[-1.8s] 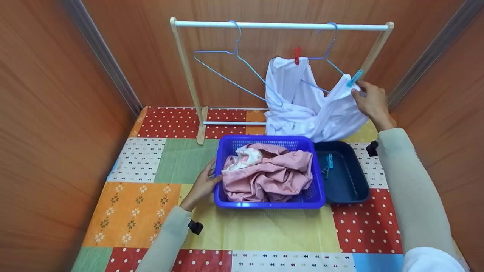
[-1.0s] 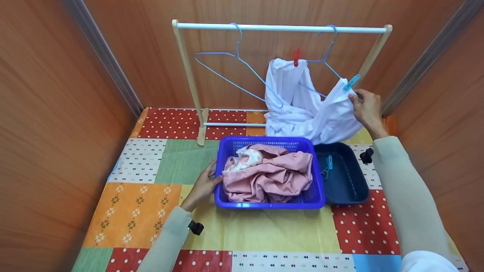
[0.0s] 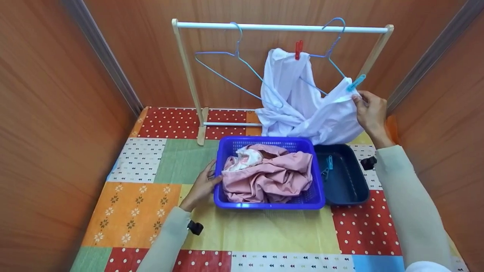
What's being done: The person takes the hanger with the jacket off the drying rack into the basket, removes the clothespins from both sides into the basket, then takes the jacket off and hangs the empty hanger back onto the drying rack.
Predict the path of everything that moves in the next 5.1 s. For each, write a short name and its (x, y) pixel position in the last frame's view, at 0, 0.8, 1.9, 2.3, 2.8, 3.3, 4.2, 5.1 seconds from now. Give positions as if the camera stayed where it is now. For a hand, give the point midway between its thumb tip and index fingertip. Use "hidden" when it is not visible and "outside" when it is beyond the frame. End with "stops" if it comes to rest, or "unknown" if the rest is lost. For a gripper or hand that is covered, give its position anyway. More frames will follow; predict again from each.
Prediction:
white jacket: (304, 108) (299, 119) (295, 122) (293, 123) (289, 123) (280, 124) (271, 124) (269, 126)
blue wire hanger: (321, 70) (309, 96) (294, 117) (290, 120) (280, 123) (273, 124) (275, 120) (276, 120)
light blue clothespin: (356, 82) (344, 107) (330, 124) (326, 128) (314, 130) (310, 130) (316, 125) (320, 123)
red clothespin: (299, 50) (287, 77) (272, 105) (268, 111) (255, 116) (246, 116) (240, 109) (236, 111)
right hand: (350, 93) (340, 116) (330, 132) (325, 136) (315, 138) (311, 139) (315, 135) (317, 134)

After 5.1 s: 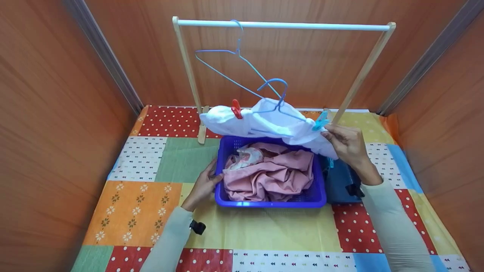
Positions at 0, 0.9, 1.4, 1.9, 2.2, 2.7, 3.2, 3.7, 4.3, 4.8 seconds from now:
white jacket: (270, 125) (267, 142) stops
blue wire hanger: (277, 119) (267, 139) (269, 142) (269, 143) (269, 144) stops
light blue clothespin: (321, 121) (301, 136) (299, 140) (300, 142) (300, 143) (299, 143) (299, 143) (299, 144) (299, 146) (310, 138)
red clothespin: (237, 109) (234, 136) (237, 139) (237, 140) (237, 141) (236, 146) stops
left hand: (217, 165) (216, 167) (208, 169) (211, 152) (221, 148) (228, 148) stops
right hand: (319, 132) (301, 146) (300, 148) (300, 150) (300, 150) (299, 151) (300, 148) (297, 140) (298, 144) (308, 136)

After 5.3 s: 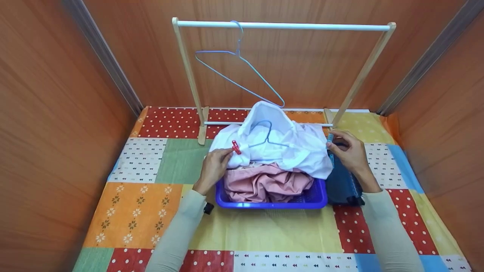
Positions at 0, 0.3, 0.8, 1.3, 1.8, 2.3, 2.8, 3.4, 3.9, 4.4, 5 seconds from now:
light blue clothespin: (330, 139) (339, 144) (339, 159) (337, 167) (336, 173) stops
right hand: (326, 138) (335, 141) (336, 156) (334, 167) (334, 161) (325, 150) (307, 146) (270, 153) (247, 153) (231, 144) (228, 144)

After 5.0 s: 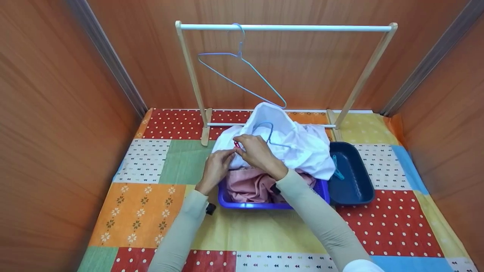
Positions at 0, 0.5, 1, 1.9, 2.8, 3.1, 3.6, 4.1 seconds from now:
white jacket: (275, 142) (276, 142) (276, 143) (276, 142) (273, 133) (268, 143) (272, 145) (272, 144)
blue wire hanger: (272, 147) (273, 147) (273, 147) (273, 147) (270, 132) (268, 148) stops
red clothespin: (237, 144) (237, 145) (237, 146) (239, 146) (258, 144) (275, 142) (307, 141) (332, 144)
right hand: (230, 145) (231, 148) (232, 149) (231, 146) (251, 144) (268, 142) (300, 142) (326, 143)

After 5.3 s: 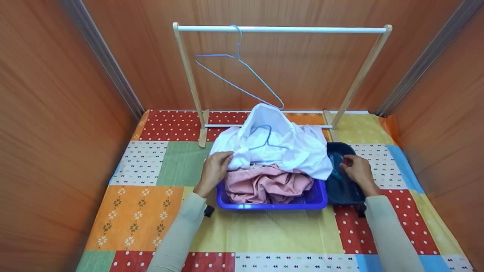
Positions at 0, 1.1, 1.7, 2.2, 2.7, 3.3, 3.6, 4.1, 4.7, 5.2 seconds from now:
right hand: (340, 161) (334, 147) (311, 146) (292, 148) (284, 149) (293, 152) (298, 152) (307, 153) (315, 153) (318, 155)

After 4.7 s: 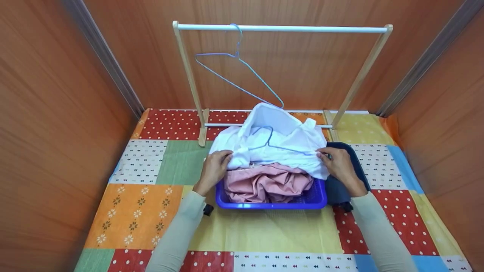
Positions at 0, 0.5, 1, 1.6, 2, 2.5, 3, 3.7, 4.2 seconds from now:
right hand: (314, 153) (318, 155) (321, 156) (320, 159) (319, 155) (309, 153) (311, 151) (319, 145) (332, 140)

